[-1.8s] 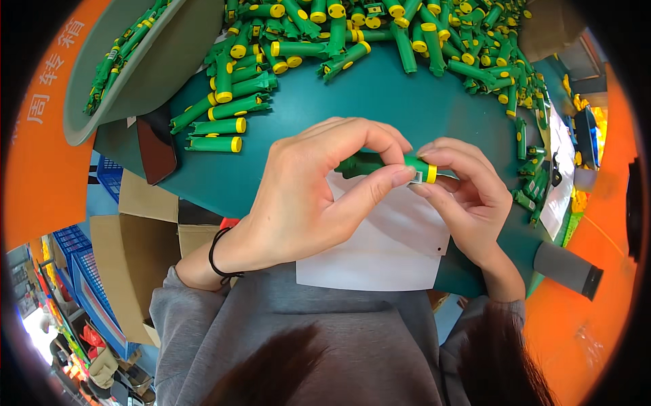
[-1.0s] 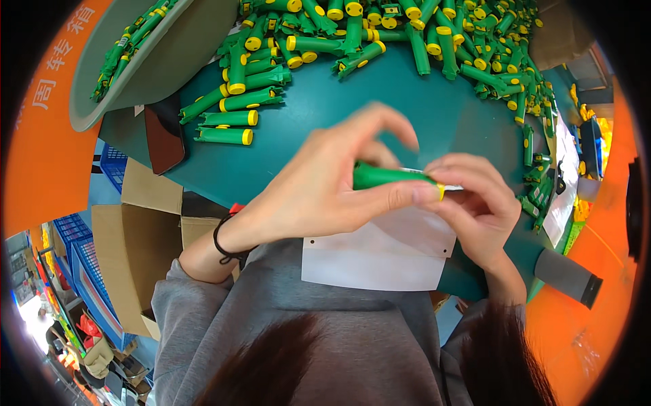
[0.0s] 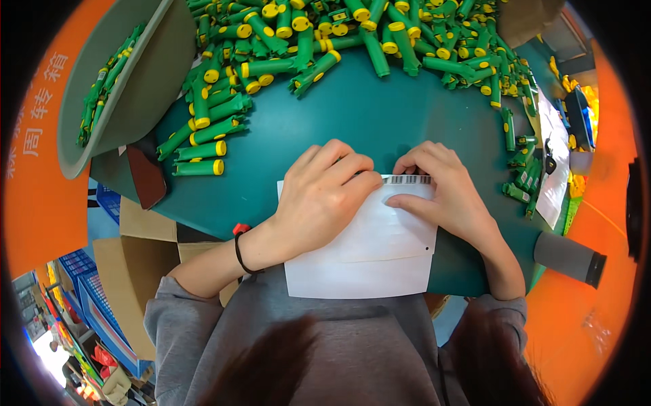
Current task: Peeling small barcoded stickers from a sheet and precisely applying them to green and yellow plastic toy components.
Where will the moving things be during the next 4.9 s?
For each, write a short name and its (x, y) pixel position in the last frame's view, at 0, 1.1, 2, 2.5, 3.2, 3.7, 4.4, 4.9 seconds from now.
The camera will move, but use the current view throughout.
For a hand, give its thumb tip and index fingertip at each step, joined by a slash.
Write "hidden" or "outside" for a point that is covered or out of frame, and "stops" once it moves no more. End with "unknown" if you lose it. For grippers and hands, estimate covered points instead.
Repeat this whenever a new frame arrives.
green and yellow toy tube: (448, 67) (387, 162) (369, 181) (371, 188) (460, 149) (502, 131) stops
green and yellow toy tube: (405, 48) (405, 48) (405, 48) (405, 48) (405, 48) (405, 48) (398, 159) (388, 187)
white sticker backing sheet: (362, 229) (354, 244) (354, 244) (354, 244) (363, 230) (367, 230) (366, 246) (366, 246)
small barcode sticker: (384, 180) (375, 111) (400, 186) hidden hidden hidden hidden hidden
small barcode sticker: (397, 180) (397, 180) (397, 180) (397, 180) (397, 180) (403, 181) (385, 117) (420, 195)
left hand: (366, 189)/(375, 176) (374, 185)/(349, 113) (377, 187)/(374, 177) (383, 189)/(374, 173) (387, 190)/(386, 172) (387, 182)/(391, 173) (381, 178)/(357, 109) (396, 198)/(394, 186)
right hand: (399, 199)/(405, 171) (410, 180)/(404, 144) (400, 198)/(398, 160) (396, 212)/(390, 173) (482, 168)/(489, 140) (422, 151)/(422, 129) (412, 174)/(415, 137) (418, 204)/(420, 167)

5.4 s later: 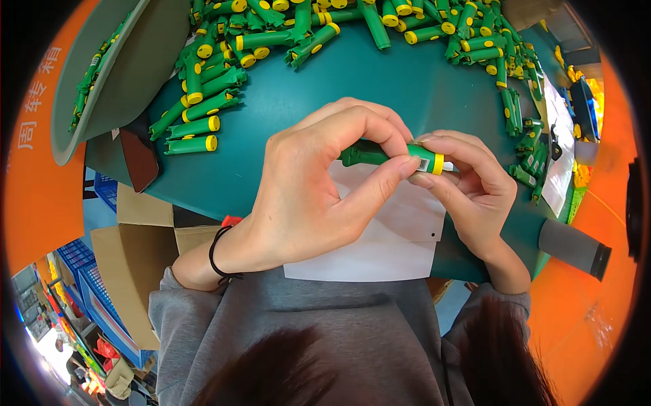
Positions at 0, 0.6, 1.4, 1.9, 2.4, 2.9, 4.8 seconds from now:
green and yellow toy tube: (374, 24) (374, 24) (374, 24) (374, 24) (374, 24) (394, 128) hidden
white sticker backing sheet: (370, 223) (370, 223) (354, 213) (352, 218) (335, 213) (335, 213) (345, 203)
small barcode sticker: (415, 158) (415, 158) (415, 158) (408, 162) (393, 134) (408, 129) hidden
left hand: (401, 166)/(396, 153) (404, 155)/(389, 146) (323, 109)/(326, 79) (382, 169)/(391, 157) (378, 138)/(371, 125) (376, 126)/(371, 113) (371, 163)/(373, 137)
right hand: (420, 180)/(426, 139) (422, 187)/(427, 147) (418, 181)/(423, 160) (415, 177)/(416, 155) (387, 51)/(396, 32) (420, 153)/(421, 113) (496, 131)/(505, 109)

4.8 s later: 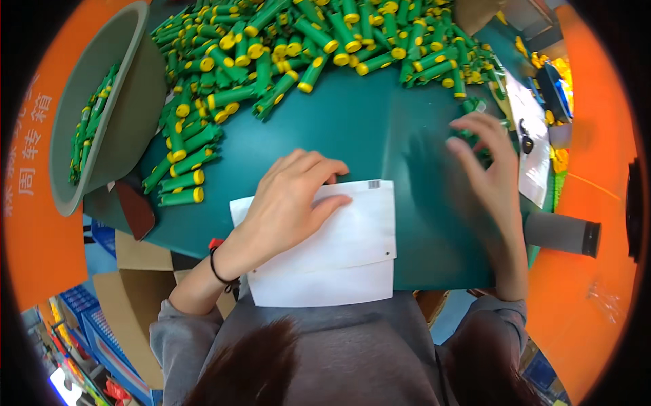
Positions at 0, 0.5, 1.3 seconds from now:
white sticker backing sheet: (319, 238) (306, 255) (299, 241)
small barcode sticker: (374, 185) (363, 190) (341, 169)
left hand: (340, 198)/(338, 175) (353, 198)/(354, 189) (336, 173)/(327, 164)
right hand: (454, 146)/(461, 122) (384, 199)/(385, 195) (379, 38)/(393, 47)

